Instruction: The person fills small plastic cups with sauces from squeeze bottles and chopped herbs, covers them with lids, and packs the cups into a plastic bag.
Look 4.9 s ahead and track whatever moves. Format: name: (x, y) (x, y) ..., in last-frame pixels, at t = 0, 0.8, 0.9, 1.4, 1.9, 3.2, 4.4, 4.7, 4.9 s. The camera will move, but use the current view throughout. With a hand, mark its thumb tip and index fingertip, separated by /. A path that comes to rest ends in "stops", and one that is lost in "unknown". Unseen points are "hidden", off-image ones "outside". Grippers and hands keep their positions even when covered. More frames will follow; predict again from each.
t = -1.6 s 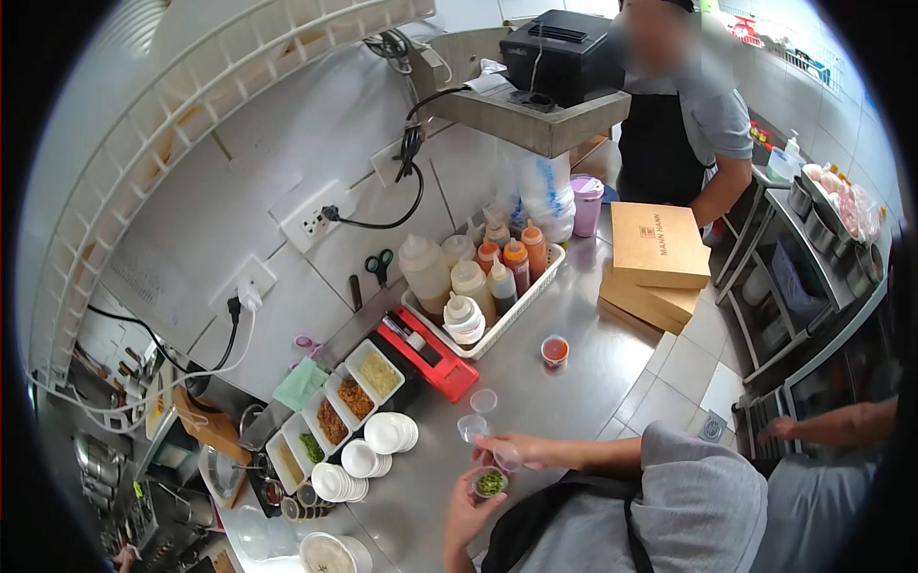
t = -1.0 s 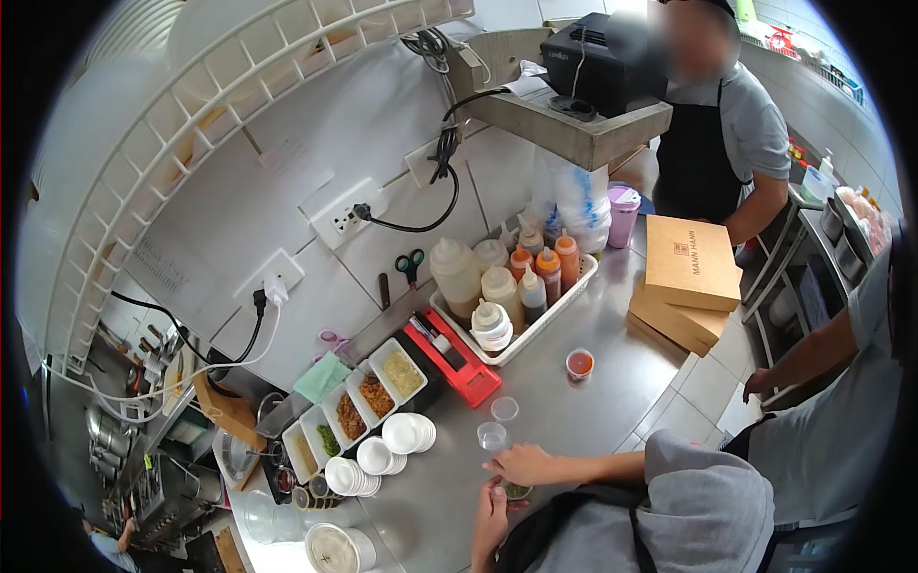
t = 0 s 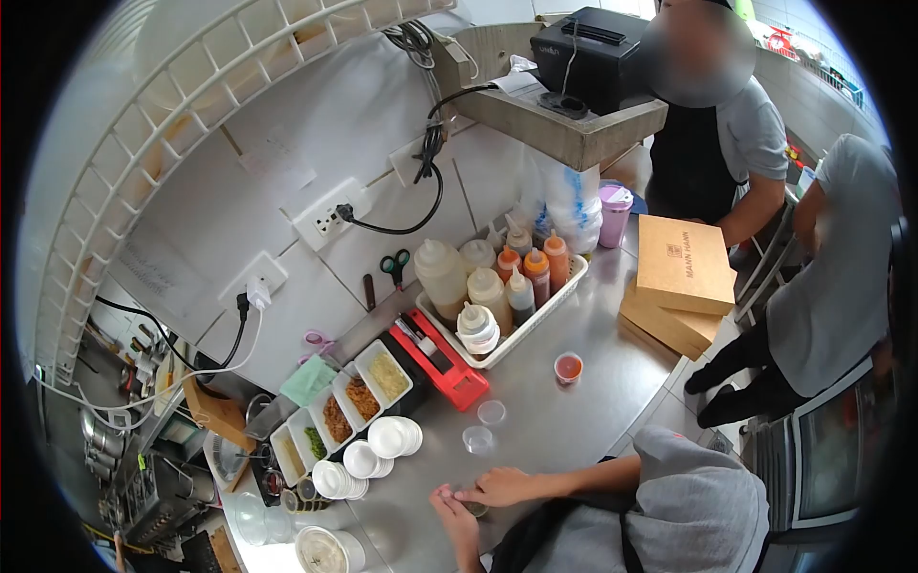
right hand: (458, 496)/(485, 497) (452, 500)/(473, 502) (450, 490)/(469, 494) (447, 484)/(464, 485) (451, 476)/(468, 485) (451, 494)/(477, 499) (443, 485)/(456, 486) (441, 490)/(458, 498) (440, 488)/(457, 496)

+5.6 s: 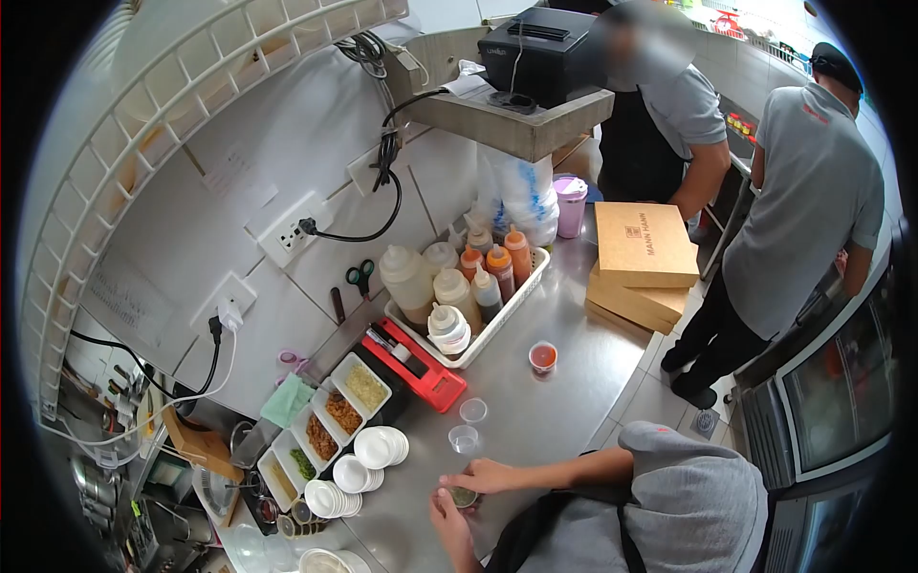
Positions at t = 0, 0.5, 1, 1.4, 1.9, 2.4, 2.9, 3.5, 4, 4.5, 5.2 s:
small hinged-lid plastic cup of chopped herbs: (463, 496) (469, 498) (480, 496) (463, 490) (473, 494) (476, 493) (485, 487) (488, 493) (477, 486) (491, 493) (467, 502)
left hand: (439, 491)/(448, 486) (453, 493)/(434, 481) (461, 488)/(442, 477) (434, 483)/(422, 477) (444, 482)/(433, 471) (445, 481)/(422, 472) (457, 481)/(434, 473) (462, 479)/(447, 465) (457, 475)/(439, 466) (475, 477)/(453, 465) (435, 483)/(435, 477)
right hand: (441, 480)/(467, 488) (449, 484)/(470, 489) (451, 476)/(467, 478) (450, 465)/(481, 497) (460, 476)/(482, 498) (456, 473)/(468, 488) (461, 458)/(474, 470) (464, 470)/(502, 491) (467, 459)/(487, 482) (459, 463)/(478, 479) (461, 478)/(470, 490)

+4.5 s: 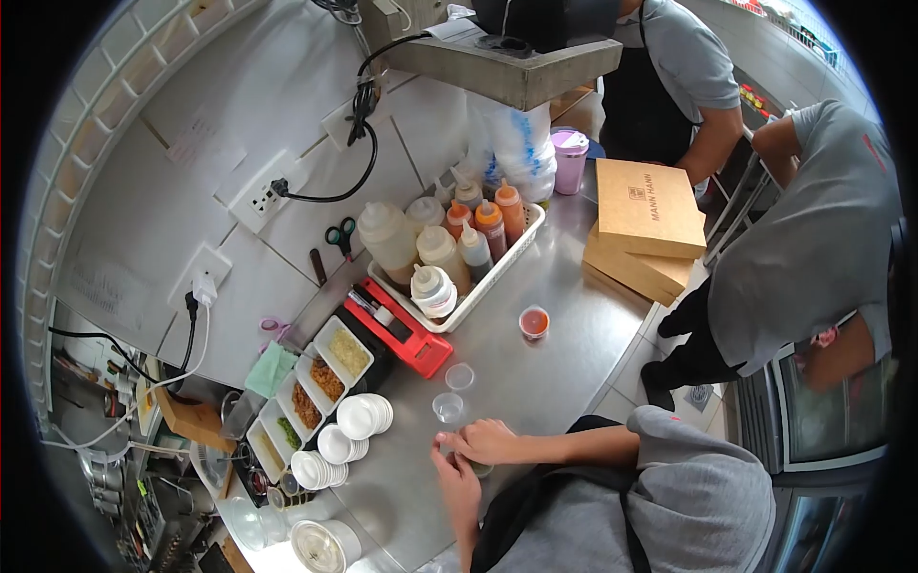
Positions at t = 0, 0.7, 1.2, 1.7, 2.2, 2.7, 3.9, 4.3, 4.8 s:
small hinged-lid plastic cup of chopped herbs: (478, 464) (453, 473) (460, 460) (483, 447) (482, 449) (475, 460) (497, 393) stops
clear hinged-lid plastic sauce cup: (449, 408) (449, 408) (449, 408) (449, 408) (449, 408) (449, 408) (449, 408) (450, 403) (436, 448)
left hand: (459, 451)/(437, 437) (418, 456)/(419, 448) (431, 450)/(426, 442) (463, 452)/(436, 432) (473, 458)/(427, 442) (466, 455)/(419, 448) (450, 445)/(439, 433) (456, 421)/(435, 403) (445, 458)/(404, 453)
right hand: (442, 437)/(462, 451) (444, 452)/(455, 463) (443, 445)/(461, 446) (467, 427)/(474, 441) (481, 448)/(479, 442) (473, 452)/(475, 453) (482, 366)/(475, 353) (458, 382)/(454, 381) (434, 440)/(438, 440)

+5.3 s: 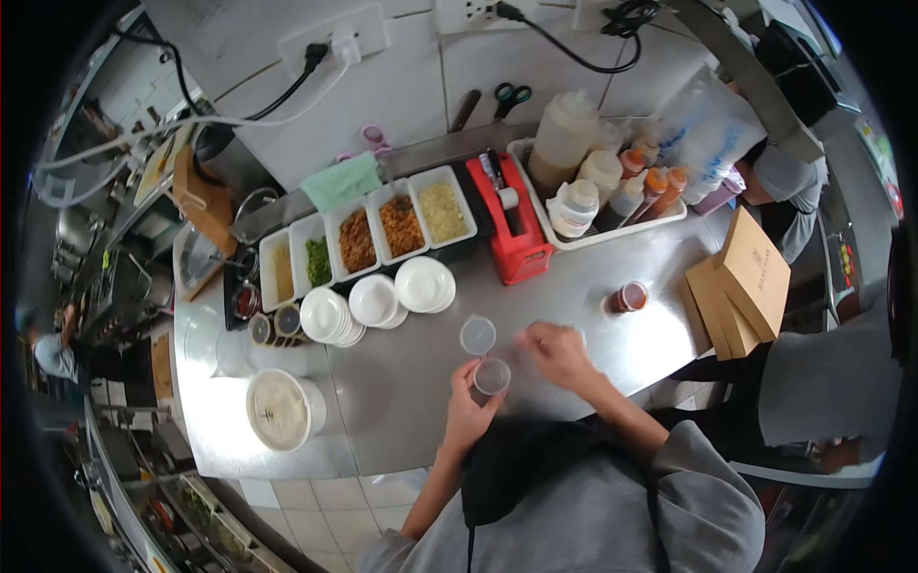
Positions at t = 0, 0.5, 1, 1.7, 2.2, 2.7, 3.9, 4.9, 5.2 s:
clear hinged-lid plastic sauce cup: (492, 377) (479, 370) (470, 369) (462, 337) (441, 348) (444, 354) (463, 381) (470, 378) (472, 378)
squeeze bottle of dark sauce: hidden (636, 128) (634, 127) (508, 367) (479, 363) (482, 357) (540, 401) (557, 398) (554, 398)
left hand: (503, 394)/(471, 357) (494, 380)/(464, 353) (488, 375)/(456, 357) (477, 339)/(446, 322) (450, 350)/(427, 332) (454, 363)/(434, 343) (478, 393)/(456, 364) (483, 393)/(463, 365) (484, 394)/(465, 365)
right hand: (528, 335)/(527, 333) (642, 116)/(638, 105) (634, 103)/(632, 98) (522, 354)/(521, 347) (502, 354)/(484, 347) (480, 382)/(484, 328) (509, 412)/(524, 392) (528, 404)/(557, 400) (526, 405)/(555, 399)

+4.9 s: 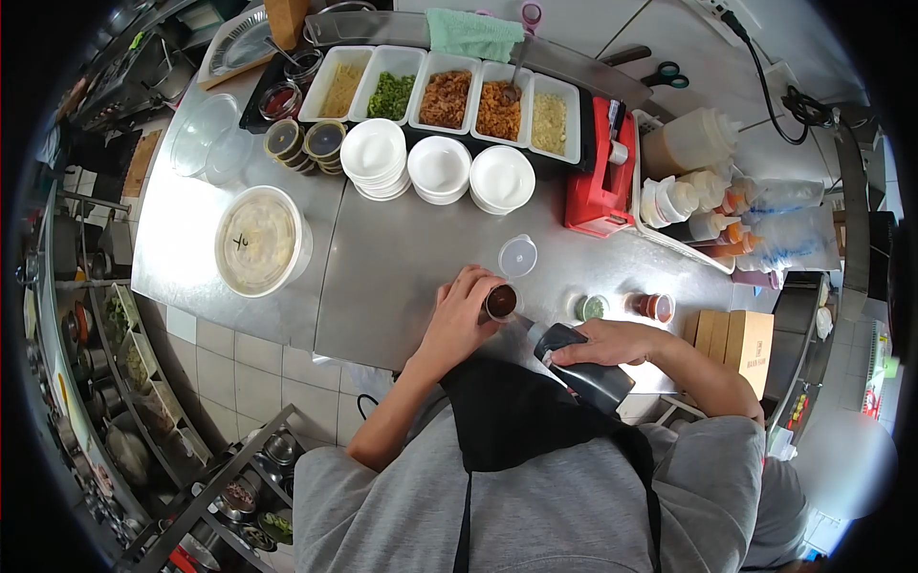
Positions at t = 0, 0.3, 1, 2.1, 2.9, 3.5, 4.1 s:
clear hinged-lid plastic sauce cup: (499, 301) (499, 302) (500, 302) (489, 284) (481, 284) (496, 291) (492, 291)
squeeze bottle of dark sauce: (582, 367) (583, 367) (587, 368) (554, 330) (568, 288) stops
left hand: (501, 323)/(500, 284) (501, 325)/(501, 285) (505, 326)/(501, 284) (495, 309)/(486, 259) (492, 309)/(477, 259) (505, 315)/(493, 268) (501, 314)/(490, 267)
right hand: (554, 359)/(568, 367) (555, 360)/(568, 365) (558, 363)/(567, 366) (543, 362)/(540, 305) (600, 314)/(605, 275) (607, 291)/(603, 270) (581, 300)/(592, 268)

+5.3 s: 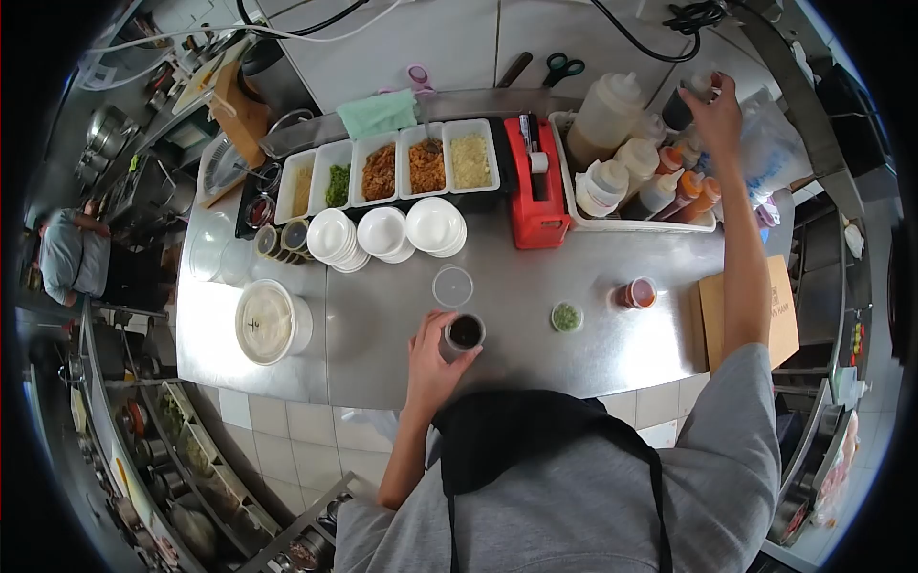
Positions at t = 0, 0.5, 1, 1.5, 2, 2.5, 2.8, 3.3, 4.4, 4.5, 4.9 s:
clear hinged-lid plastic sauce cup: (463, 334) (470, 341) (475, 341) (474, 338) (473, 335) (485, 339) (499, 346) (492, 334) (465, 305) stops
squeeze bottle of dark sauce: (687, 105) (680, 130) (678, 136) (675, 133) (675, 133) hidden hidden hidden hidden hidden hidden
right hand: (684, 87)/(713, 74) (668, 117)/(683, 95) (673, 129)/(676, 119) (688, 119)/(685, 111) (675, 109)/(675, 108) (578, 236)/(565, 235) (478, 262)/(484, 301) (457, 303)/(469, 307) (463, 284)/(468, 282) (462, 279)/(468, 280) (454, 272)/(469, 300)

